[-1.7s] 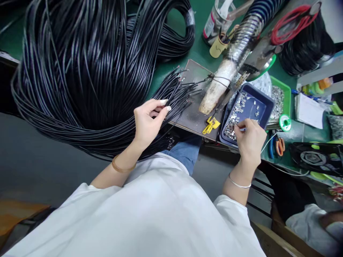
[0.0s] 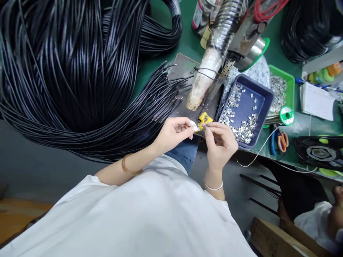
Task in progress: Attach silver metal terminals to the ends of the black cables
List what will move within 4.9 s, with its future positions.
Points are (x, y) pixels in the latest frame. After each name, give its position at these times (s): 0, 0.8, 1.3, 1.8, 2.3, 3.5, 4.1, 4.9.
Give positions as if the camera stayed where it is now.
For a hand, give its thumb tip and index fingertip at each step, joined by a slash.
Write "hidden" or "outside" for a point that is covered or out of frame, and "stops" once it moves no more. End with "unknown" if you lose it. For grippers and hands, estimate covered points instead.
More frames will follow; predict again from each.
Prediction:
black cable: (185, 128) (190, 132) (183, 134) (184, 128) (183, 127) (183, 124) (184, 119) (184, 122)
silver metal terminal: (203, 126) (198, 132) (197, 131) (197, 129) (197, 128) (196, 123) (196, 118) (197, 121)
thin solder wire: (257, 155) (255, 154) (254, 153) (254, 150) stops
left hand: (200, 130)/(195, 132) (195, 132)/(196, 137) (199, 138)/(196, 136) (197, 129)/(195, 131) (195, 130)/(192, 130) (196, 125)/(195, 127) (200, 120)/(196, 123) (195, 125)/(193, 127)
right hand: (206, 130)/(205, 131) (200, 132)/(199, 131) (200, 133)/(199, 131) (215, 133)/(213, 132) (205, 132)/(207, 133) (197, 131)/(197, 131) (199, 124)/(199, 123) (198, 129)/(199, 128)

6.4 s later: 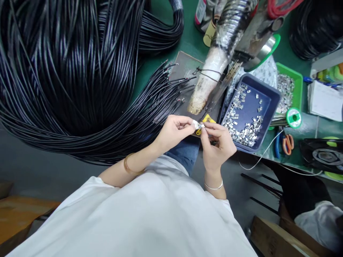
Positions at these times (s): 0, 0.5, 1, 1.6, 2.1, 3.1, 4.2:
black cable: (185, 126) (187, 126) (187, 129) (185, 128) (186, 127) (186, 128) (187, 151)
silver metal terminal: (201, 126) (201, 123) (202, 128) (200, 130) (201, 125) (203, 126) (197, 154)
thin solder wire: (261, 157) (261, 155) (260, 155) (260, 155) (260, 156) (261, 157) (274, 137)
left hand: (200, 128)/(199, 132) (199, 127)/(198, 130) (200, 133)/(197, 133) (201, 130)/(196, 134) (199, 127)/(199, 131) (202, 131)/(198, 129) (191, 155)/(195, 156)
right hand: (203, 130)/(203, 131) (201, 127)/(201, 126) (208, 132)/(206, 128) (216, 140)/(220, 131) (202, 131)/(204, 131) (202, 132)/(203, 132) (269, 145)/(280, 143)

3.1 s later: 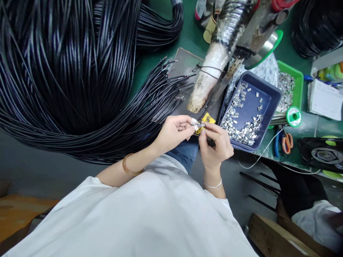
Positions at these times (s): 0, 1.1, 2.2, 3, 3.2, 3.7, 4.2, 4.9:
black cable: (185, 126) (186, 150) hidden hidden hidden hidden hidden hidden
black cable: hidden hidden (188, 131) (187, 134) (194, 132) (185, 129) (184, 125) (185, 122)
silver metal terminal: (202, 125) (196, 153) hidden hidden hidden hidden hidden hidden
silver metal terminal: hidden hidden hidden (201, 131) (200, 130) (198, 131) (198, 125) (198, 121)
thin solder wire: (260, 156) (274, 136) (265, 150) (263, 158) (262, 158) (260, 159) (260, 156) (260, 154)
left hand: (201, 130)/(197, 128) (190, 154)/(194, 155) (197, 137)/(196, 132) (199, 136)/(195, 142) (196, 133)/(197, 135) (200, 132)/(195, 133) (197, 127)/(196, 129) (198, 123)/(198, 125)
right hand: (202, 131)/(202, 131) (269, 144)/(280, 142) (242, 123)/(243, 126) (204, 133)/(202, 132) (203, 134)/(199, 132) (215, 136)/(211, 131) (202, 133)/(202, 134) (201, 128)/(202, 127)

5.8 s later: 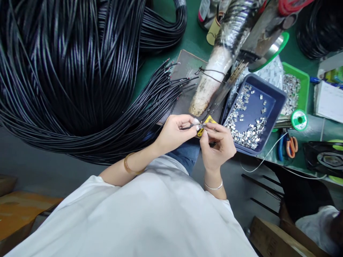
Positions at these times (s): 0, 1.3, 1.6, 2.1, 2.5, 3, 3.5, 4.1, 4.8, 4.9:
black cable: (186, 126) (186, 131) (185, 136) (185, 131) (186, 129) (186, 127) (185, 128) (189, 136) (187, 126) (186, 126)
silver metal terminal: (202, 125) (203, 129) (202, 135) (201, 129) (202, 127) (201, 126) (203, 126) (201, 131) (203, 126) (203, 126)
left hand: (199, 129)/(196, 130) (199, 131)/(200, 135) (197, 137)/(197, 141) (200, 133)/(198, 134) (201, 132)/(201, 133) (202, 129)/(202, 128) (198, 133)/(201, 130) (195, 135)/(200, 134) (202, 127)/(198, 132) (201, 126)/(199, 131)
right hand: (202, 132)/(205, 133) (204, 133)/(206, 133) (207, 133)/(209, 135) (205, 135)/(207, 135) (202, 133)/(203, 134) (201, 132)/(203, 134) (214, 135)/(216, 133) (229, 140)/(227, 139) (204, 135)/(204, 135) (203, 134)/(204, 134)

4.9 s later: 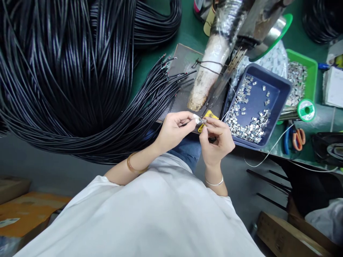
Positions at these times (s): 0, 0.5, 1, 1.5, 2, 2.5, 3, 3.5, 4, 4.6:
black cable: hidden hidden hidden (165, 112) (186, 143) (189, 132) (197, 136) (188, 131) (186, 127) (187, 127)
silver metal terminal: hidden hidden hidden hidden (253, 119) (207, 128) (206, 136) (200, 131) (198, 128) (199, 136)
thin solder wire: (269, 153) (270, 152) (283, 136) (280, 140) (293, 129) (265, 162) (266, 163) (262, 161) (259, 157) (262, 155)
right hand: (203, 129)/(204, 129) (202, 131)/(203, 134) (262, 139)/(270, 139) (244, 114)/(245, 119) (250, 121)/(254, 127) (209, 133)/(209, 132) (207, 137)/(206, 137) (222, 134)/(220, 133) (211, 136)/(212, 134) (203, 141)/(205, 141)

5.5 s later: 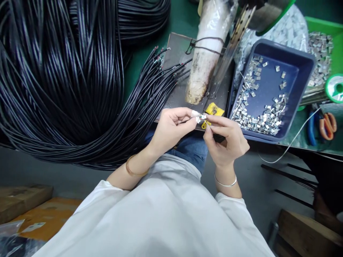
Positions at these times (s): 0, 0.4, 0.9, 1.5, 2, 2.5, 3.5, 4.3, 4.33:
black cable: (186, 119) (186, 117) (186, 118) (186, 119) (186, 118) (185, 118) (185, 121) (181, 124) (181, 124)
thin solder wire: (289, 146) (291, 142) (291, 141) (292, 140) (292, 140) (291, 141) (294, 143) (295, 152) (296, 151)
left hand: (203, 120)/(201, 121) (203, 118)/(197, 120) (201, 119)/(199, 121) (200, 119)/(198, 122) (203, 119)/(199, 121) (204, 118)/(198, 122) (198, 119)/(200, 121) (197, 124)/(199, 124) (197, 123)/(199, 123)
right hand: (206, 127)/(206, 130) (207, 122)/(207, 122) (206, 122)/(208, 124) (205, 125)/(208, 126) (206, 125)/(210, 126) (205, 123)/(206, 122) (204, 121)/(203, 119) (207, 126)/(208, 127) (206, 126)/(206, 127)

